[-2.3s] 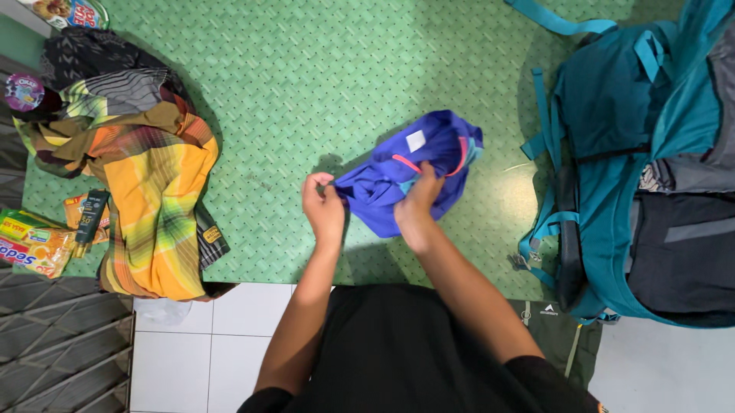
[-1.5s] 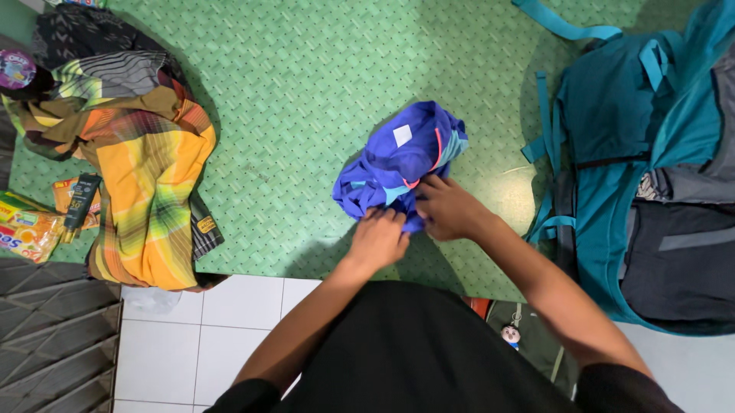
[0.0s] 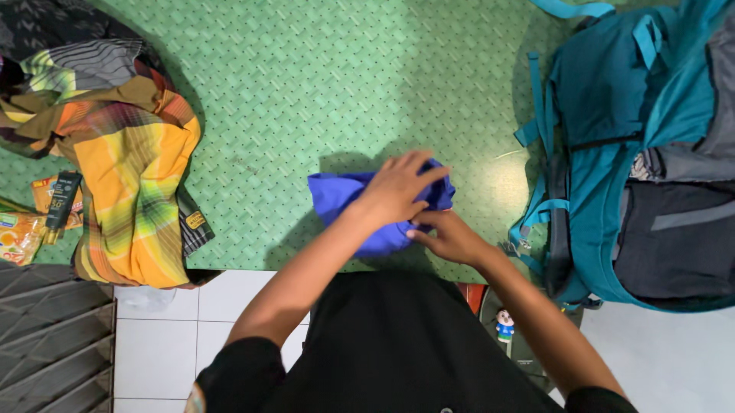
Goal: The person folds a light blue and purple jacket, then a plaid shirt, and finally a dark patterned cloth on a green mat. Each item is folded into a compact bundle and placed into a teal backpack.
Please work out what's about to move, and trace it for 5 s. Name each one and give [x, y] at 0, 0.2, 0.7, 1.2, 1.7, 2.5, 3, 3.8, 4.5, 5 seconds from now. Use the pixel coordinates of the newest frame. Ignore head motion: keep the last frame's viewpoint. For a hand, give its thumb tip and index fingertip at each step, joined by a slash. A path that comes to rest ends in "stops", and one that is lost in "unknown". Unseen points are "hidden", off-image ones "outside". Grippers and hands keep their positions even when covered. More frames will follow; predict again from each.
purple and light blue jacket: [381, 209] [388, 218] [382, 214] [368, 223] [363, 213] [380, 186] [368, 188] [368, 189] [428, 202] outside
left hand: [423, 204]/[441, 176] [409, 218]/[431, 210] [397, 205]/[406, 201] [386, 225]/[386, 216] [328, 183]/[316, 184] [341, 178]/[334, 172] [344, 171]/[350, 136] [371, 192]/[360, 167] [395, 189]/[378, 174] [663, 254]/[643, 228]
right hand: [409, 238]/[407, 227] [445, 245]/[451, 238] [440, 233]/[438, 224] [407, 202]/[404, 200] [407, 189]/[415, 198] [432, 175]/[439, 177] [397, 163]/[408, 162] [394, 182]/[394, 156] [443, 202]/[476, 194] [709, 266]/outside

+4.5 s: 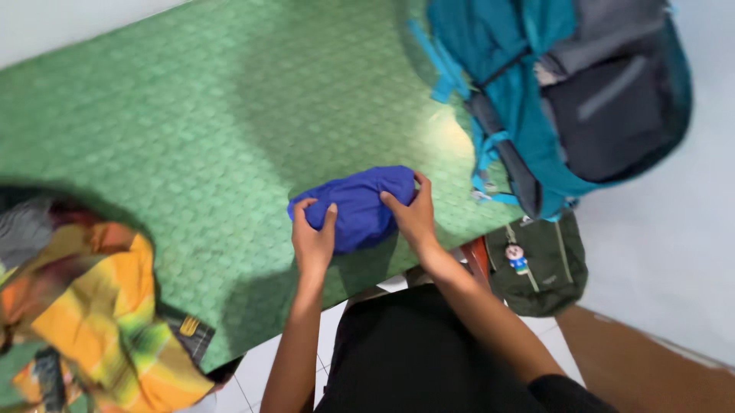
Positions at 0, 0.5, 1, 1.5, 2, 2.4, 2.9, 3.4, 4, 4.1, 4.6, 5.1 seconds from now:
purple and light blue jacket: [358, 208] [671, 130] [730, 71] outside [703, 44] [707, 42] [684, 67] [698, 86] [523, 137] [523, 137] hidden hidden
yellow plaid cloth: [98, 315] [98, 315] [98, 315] [98, 315] [98, 315] [98, 315] [98, 315] [98, 315] [98, 315] [98, 315] [58, 280] [79, 281]
left hand: [333, 205]/[313, 199] [580, 151]/[554, 136] [612, 125]/[589, 102] [630, 111]/[639, 68] [596, 124]/[589, 86] [599, 125]/[592, 86] [594, 129]/[589, 85] [577, 170]/[561, 150] [292, 268]/[288, 265] [234, 289]/[228, 286] [6, 305]/outside [5, 278]/[40, 279]
right hand: [384, 194]/[412, 171] [628, 139]/[673, 119] [656, 94]/[682, 70] [646, 87]/[667, 54] [601, 94]/[621, 62] [603, 93]/[631, 59] [589, 98]/[623, 57] [587, 114]/[609, 90] [332, 262]/[321, 252] [278, 279]/[265, 270] [50, 259]/[21, 224] [44, 263]/[25, 254]

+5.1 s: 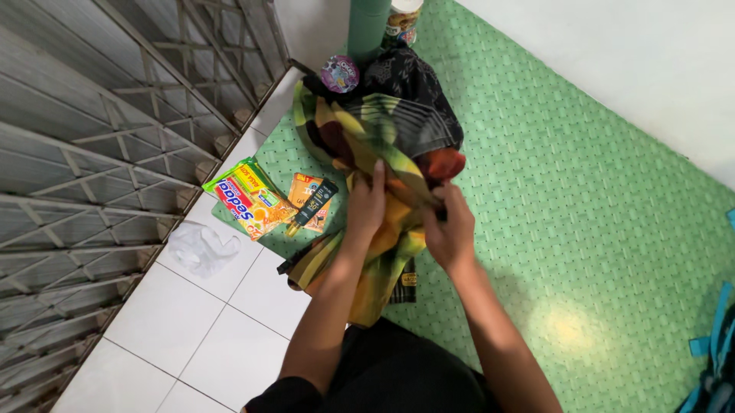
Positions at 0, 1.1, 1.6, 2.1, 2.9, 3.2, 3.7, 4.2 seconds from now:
yellow plaid cloth: [379, 195] outside outside outside outside outside outside outside
dark patterned cloth: [408, 80] outside outside stops
left hand: [384, 165]/[371, 170] outside outside outside outside outside outside outside
right hand: [430, 206]/[437, 195] outside outside outside outside outside outside outside

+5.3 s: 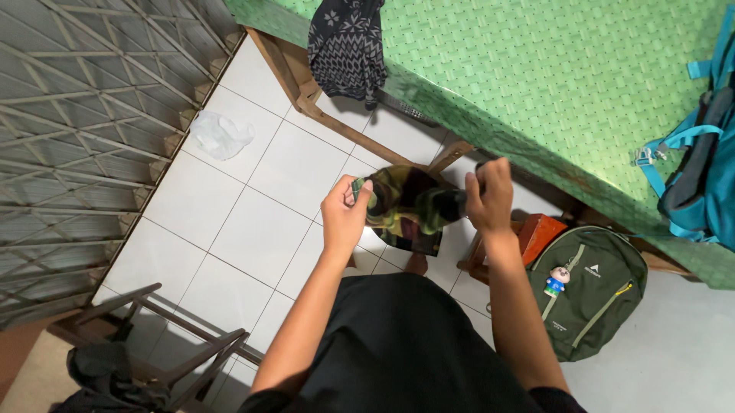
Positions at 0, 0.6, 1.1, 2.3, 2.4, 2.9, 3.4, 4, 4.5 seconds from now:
yellow plaid cloth: [410, 206] [399, 192] [388, 199] [434, 233] [439, 234] [448, 239] [476, 247] [496, 237] [460, 185]
left hand: [369, 182]/[365, 196] [409, 193]/[399, 186] [399, 198]/[394, 181] [411, 216]/[412, 205] [400, 215]/[402, 206] [386, 222]/[390, 205] [404, 204]/[410, 188] [383, 190]/[376, 188] [283, 102]/[269, 98]
right hand: [471, 177]/[481, 183] [413, 192]/[431, 177] [413, 206]/[411, 196] [510, 236]/[516, 224] [525, 243]/[526, 232] [533, 262]/[534, 253] [604, 272]/[609, 262] [690, 263]/[698, 256] [687, 230]/[694, 223]

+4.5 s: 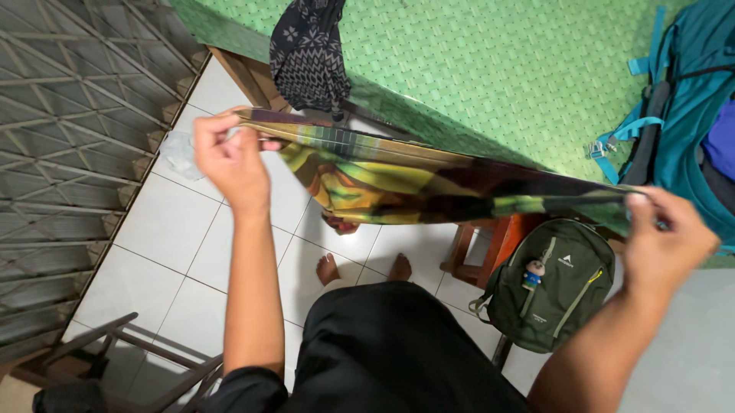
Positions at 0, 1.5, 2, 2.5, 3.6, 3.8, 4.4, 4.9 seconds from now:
yellow plaid cloth: [425, 184] [466, 143] [444, 93] [441, 102] [469, 48] [467, 48] [463, 70] [466, 76]
left hand: [246, 122]/[232, 119] [282, 71]/[280, 55] [377, 16]/outside [417, 90]/[412, 60] [456, 82]/[452, 54] [455, 70]/[452, 43] [348, 100]/[334, 99] [337, 111]/[333, 93]
right hand: [637, 204]/[642, 197] [725, 163]/[724, 162] [540, 84]/[553, 66] [471, 116]/[493, 96] [493, 55]/[516, 36] [517, 103]/[540, 88] [533, 172]/[542, 174] [553, 192]/[565, 188]

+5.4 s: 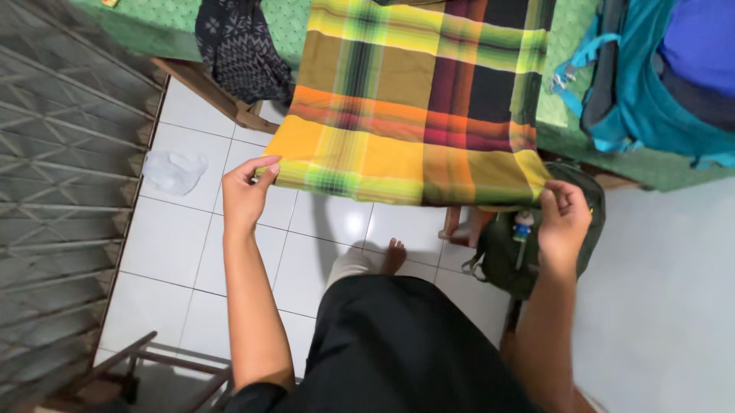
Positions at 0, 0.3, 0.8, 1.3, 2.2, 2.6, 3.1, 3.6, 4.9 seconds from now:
yellow plaid cloth: [413, 103] [402, 173] [375, 303] [396, 319] [421, 65] [418, 38] [411, 13] [416, 11] outside
left hand: [275, 166]/[275, 157] [269, 228]/[269, 218] [260, 265]/[259, 254] [271, 259]/[260, 242] outside outside [397, 25]/outside outside [336, 86]/[358, 66]
right hand: [546, 193]/[548, 185] [506, 263]/[509, 255] [499, 326]/[501, 317] [541, 323]/[550, 310] [607, 40]/[601, 35] outside [441, 36]/outside outside [464, 100]/[453, 80]

